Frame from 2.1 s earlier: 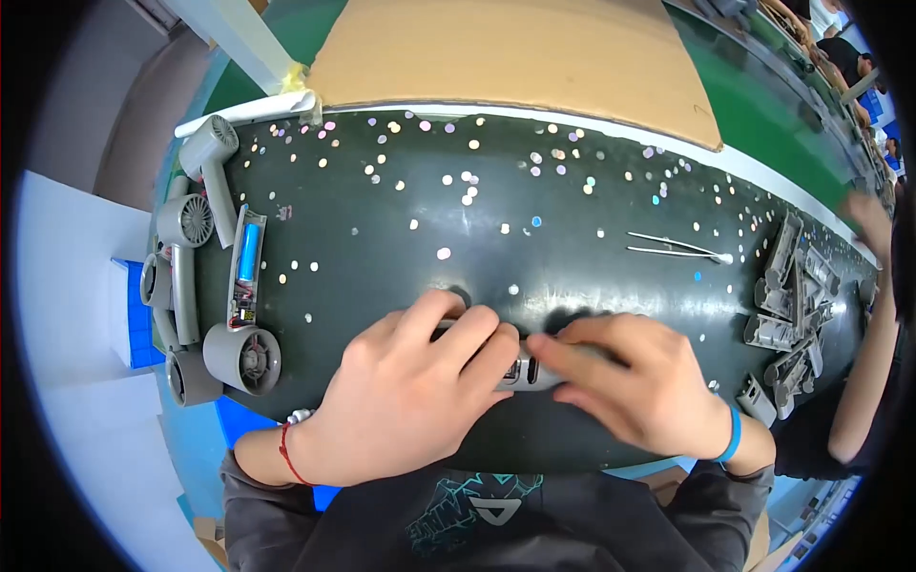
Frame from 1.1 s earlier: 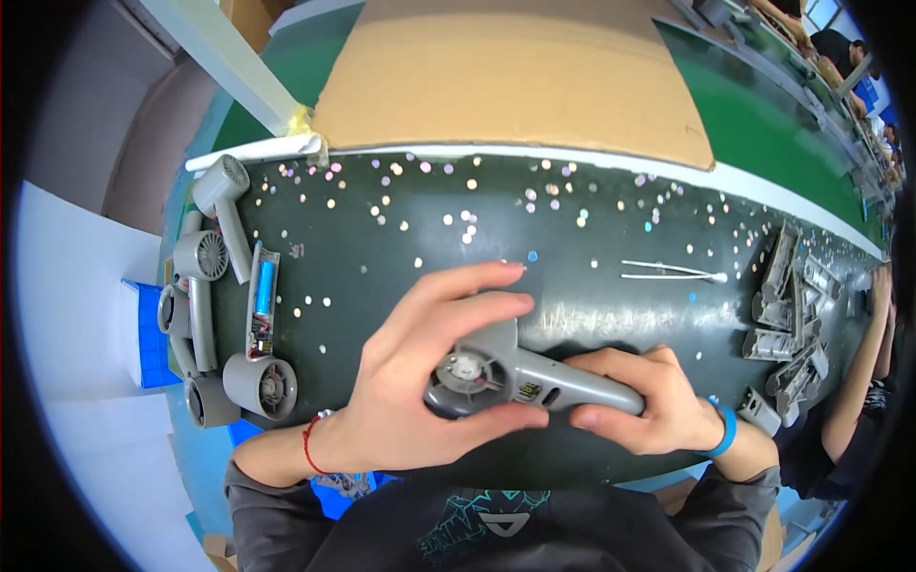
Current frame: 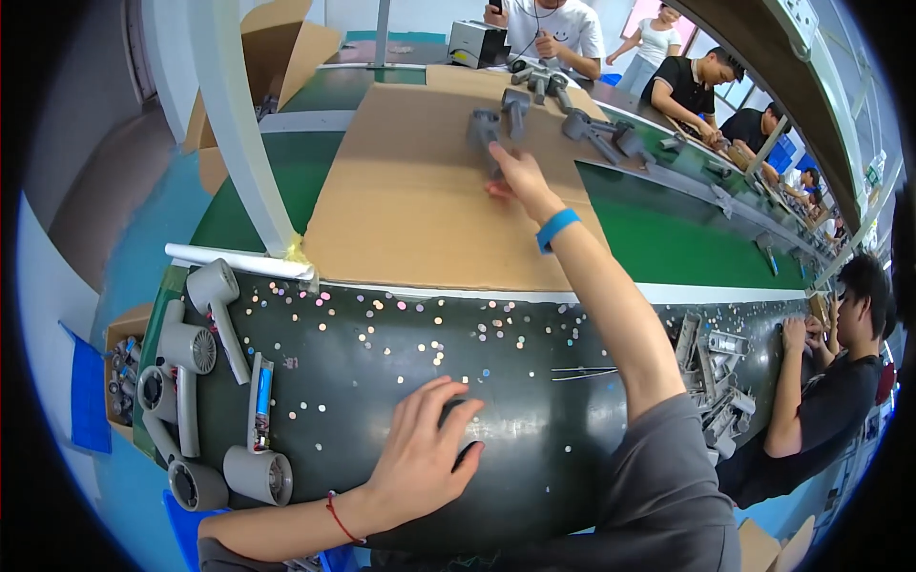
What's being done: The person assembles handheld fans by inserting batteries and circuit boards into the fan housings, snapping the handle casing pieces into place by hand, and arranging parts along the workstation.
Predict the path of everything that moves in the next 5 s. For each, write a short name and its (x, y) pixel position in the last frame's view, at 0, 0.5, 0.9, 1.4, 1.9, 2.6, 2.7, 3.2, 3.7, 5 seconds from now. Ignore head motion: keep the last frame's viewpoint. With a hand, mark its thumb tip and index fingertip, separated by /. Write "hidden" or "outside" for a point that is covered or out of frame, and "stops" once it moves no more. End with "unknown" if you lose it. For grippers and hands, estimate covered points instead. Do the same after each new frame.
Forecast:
gray handheld fan: (487, 139) (484, 114) stops
gray handheld fan: (259, 433) (260, 410) (469, 522) (510, 461) (503, 462) (503, 464) (505, 463) (515, 465) (500, 467) (478, 470)
left hand: (476, 449)/(478, 409) (324, 472)/(270, 405) (440, 549)/(460, 490) (473, 485)/(493, 447) (468, 491)/(487, 457) (470, 494)/(491, 460) (467, 494)/(490, 461) (496, 485)/(513, 464) (498, 488)/(511, 463) (457, 490)/(477, 442)
right hand: (493, 149)/(491, 160) (610, 393)/(583, 356) (509, 510)/(483, 481) (666, 370)/(666, 338) (664, 429)/(656, 410) (549, 483)/(541, 463) (554, 480)/(544, 459) (555, 481)/(550, 461) (556, 483)/(551, 464) (493, 485)/(484, 468)

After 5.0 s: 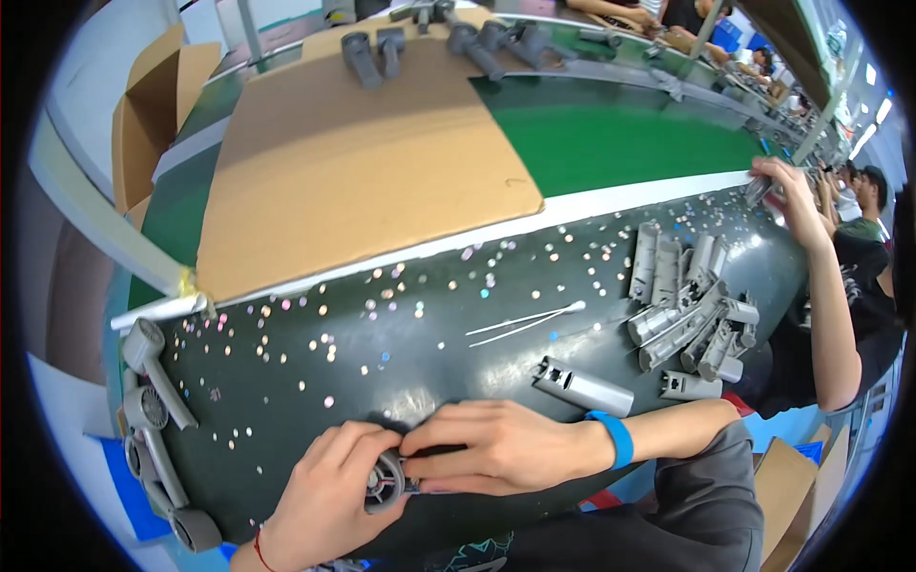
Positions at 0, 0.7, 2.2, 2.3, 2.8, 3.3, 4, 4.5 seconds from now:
gray handheld fan: (401, 479) (418, 471) (409, 486) (411, 484) (398, 466) (401, 445) (393, 452) (397, 404)
gray handle cover: (584, 388) (588, 375) (444, 482) (444, 482) (453, 464) (465, 442) (477, 452) (493, 394)
left hand: (400, 495)/(398, 444) (395, 490)/(400, 446) (418, 509)/(407, 469) (415, 506)/(407, 466) (389, 477)/(390, 463) (424, 466)/(419, 425) (439, 466)/(383, 408) (409, 466)/(322, 368)
right hand: (432, 488)/(416, 471) (574, 408)/(556, 363) (459, 514)/(422, 497) (458, 513)/(421, 494) (460, 498)/(436, 448) (475, 458)/(463, 414) (464, 484)/(441, 434) (458, 409)/(450, 388)

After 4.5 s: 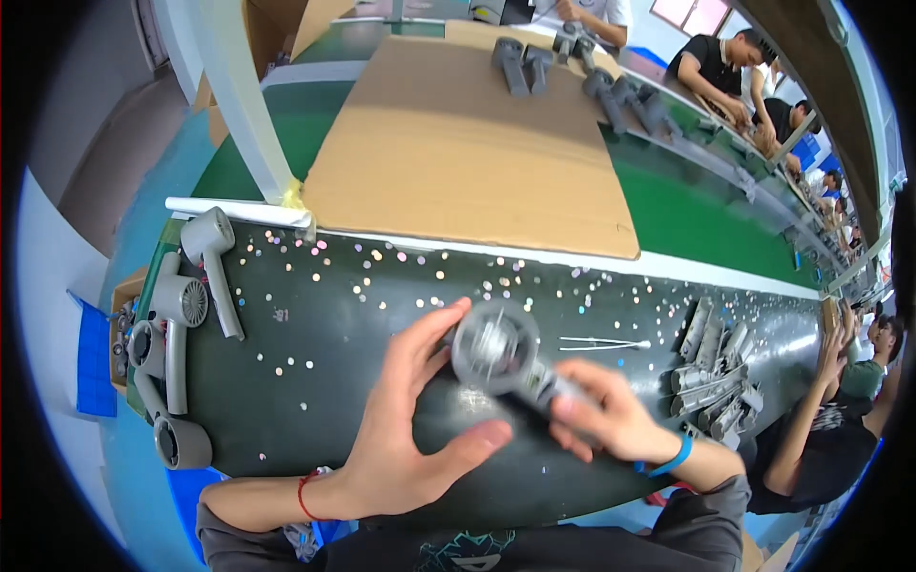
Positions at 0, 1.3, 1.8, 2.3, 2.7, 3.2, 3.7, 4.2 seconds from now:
gray handheld fan: (524, 372) (515, 74) stops
gray handheld fan: (213, 262) (356, 341) (502, 424) (496, 415) (503, 413) (509, 411) (508, 413) (518, 410)
left hand: (504, 432)/(460, 321) (364, 415)/(381, 370) (472, 459)/(489, 402) (471, 447)/(495, 411) (505, 454)/(490, 420) (507, 437)/(492, 424) (503, 427)/(493, 417) (499, 442)/(498, 416)
right hand: (546, 396)/(533, 379) (527, 438)/(513, 387) (531, 423)/(512, 400) (545, 441)/(546, 429) (553, 430)/(554, 418) (561, 429)/(556, 408) (560, 432)/(545, 409) (567, 431)/(554, 409)

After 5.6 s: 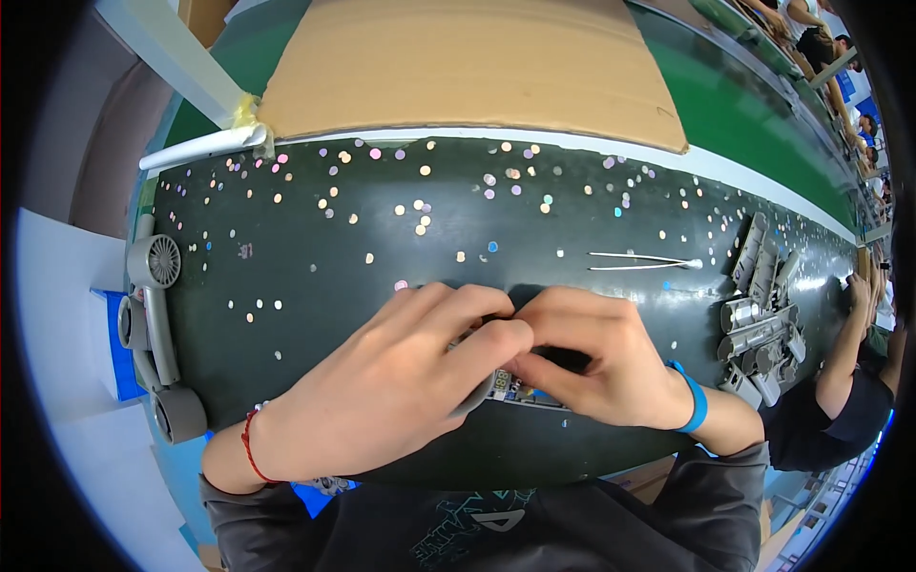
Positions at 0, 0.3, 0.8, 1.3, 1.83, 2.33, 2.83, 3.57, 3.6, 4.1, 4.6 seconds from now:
gray handle cover: hidden hidden hidden hidden hidden (744, 251) (664, 347) (659, 401) (660, 405) (664, 377) (562, 371)
left hand: (468, 394)/(514, 334) (459, 391)/(502, 328) (462, 385)/(502, 331) (460, 380)/(501, 320) (462, 380)/(485, 356) (460, 390)/(479, 364) (456, 383)/(481, 354) (450, 386)/(478, 357) (449, 386)/(476, 357) (444, 383)/(463, 351) (458, 384)/(495, 324)
right hand: (508, 371)/(507, 351) (523, 380)/(502, 367) (512, 371)/(504, 353) (526, 380)/(495, 368) (643, 292)/(634, 255) (734, 235)/(748, 205) (667, 374)/(678, 261) (663, 419)/(668, 360) (664, 424)/(664, 368) (662, 406)/(683, 343) (553, 410)/(560, 338)

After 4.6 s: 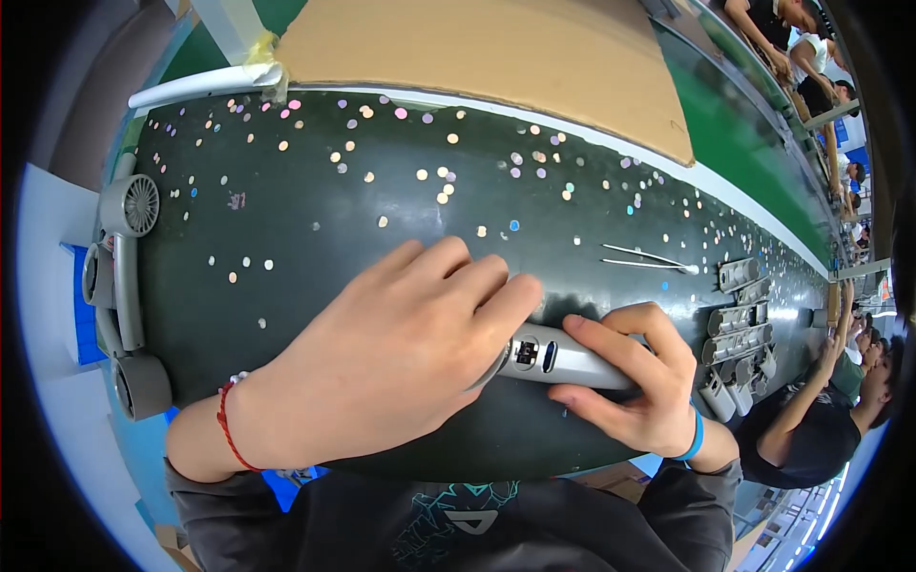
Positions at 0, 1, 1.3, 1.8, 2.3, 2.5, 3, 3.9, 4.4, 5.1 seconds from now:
gray handheld fan: (510, 352) (558, 354) (552, 309) (548, 310) (560, 336) (561, 343) (592, 358) outside outside outside
gray handheld fan: (127, 236) (127, 236) (127, 236) (127, 236) (127, 236) (127, 236) (127, 236) (127, 236) (127, 236) (214, 188)
gray handheld fan: (99, 266) (99, 266) (99, 266) (99, 266) (99, 266) (99, 266) (99, 266) (99, 266) (148, 226) (159, 213)
gray handle cover: (568, 359) (571, 376) (559, 355) (565, 359) (571, 367) (568, 371) (598, 387) hidden hidden hidden
left hand: (461, 367)/(512, 304) (473, 366)/(526, 333) (515, 357)/(547, 244) (511, 360)/(525, 231) (529, 381)/(536, 258) (532, 383)/(544, 272) (546, 375)/(579, 305) (137, 339)/(79, 297) (185, 300)/(145, 200) (214, 303)/(175, 275)
right hand: (553, 399)/(572, 325) (540, 427)/(540, 361) (534, 396)/(557, 342) (535, 407)/(545, 350) (536, 406)/(542, 393) (527, 406)/(537, 382) (601, 332)/(530, 372) outside (499, 315)/(467, 266) (743, 300)/(743, 265)

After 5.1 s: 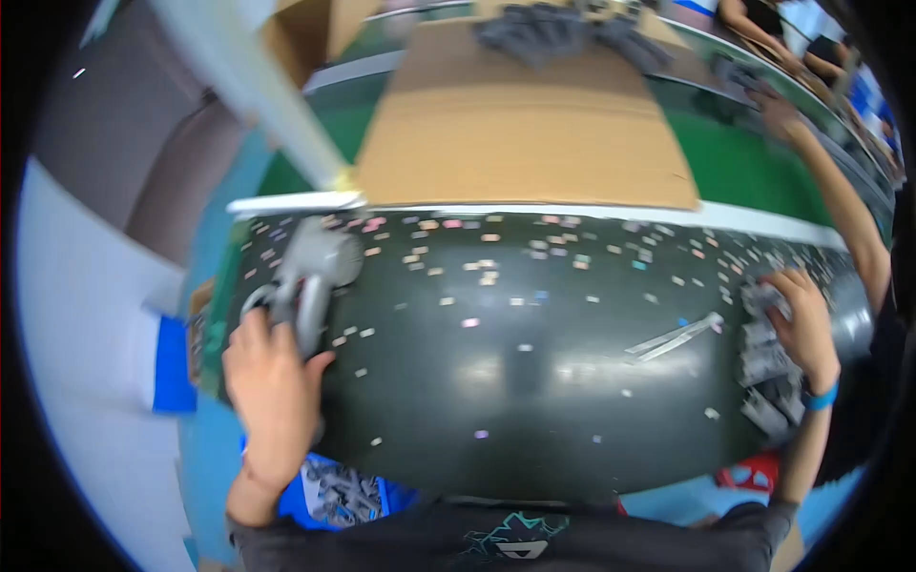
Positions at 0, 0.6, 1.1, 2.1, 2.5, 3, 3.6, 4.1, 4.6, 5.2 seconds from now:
gray handheld fan: (318, 279) (443, 350) (510, 388) (513, 370) (508, 371) stops
gray handle cover: (770, 300) (636, 413) (606, 329) (606, 329) (606, 329) (606, 329) (606, 329) (606, 329) (606, 329) (653, 353)
left hand: (317, 362)/(287, 337) (502, 435)/(509, 403) (497, 411)/(510, 367) (496, 392)/(524, 369) (489, 401)/(530, 377) (485, 403)/(524, 382) (509, 402)/(517, 375) (503, 404)/(520, 379) (489, 391)/(513, 384) (499, 405)/(499, 340)
right hand: (778, 312)/(768, 279) (638, 424)/(614, 356) (583, 399)/(566, 344) (591, 376)/(597, 357) (588, 380)/(595, 347) (588, 380)/(578, 355) (599, 391)/(582, 365) (597, 393)/(582, 367) (669, 341)/(651, 301) (638, 394)/(641, 326)

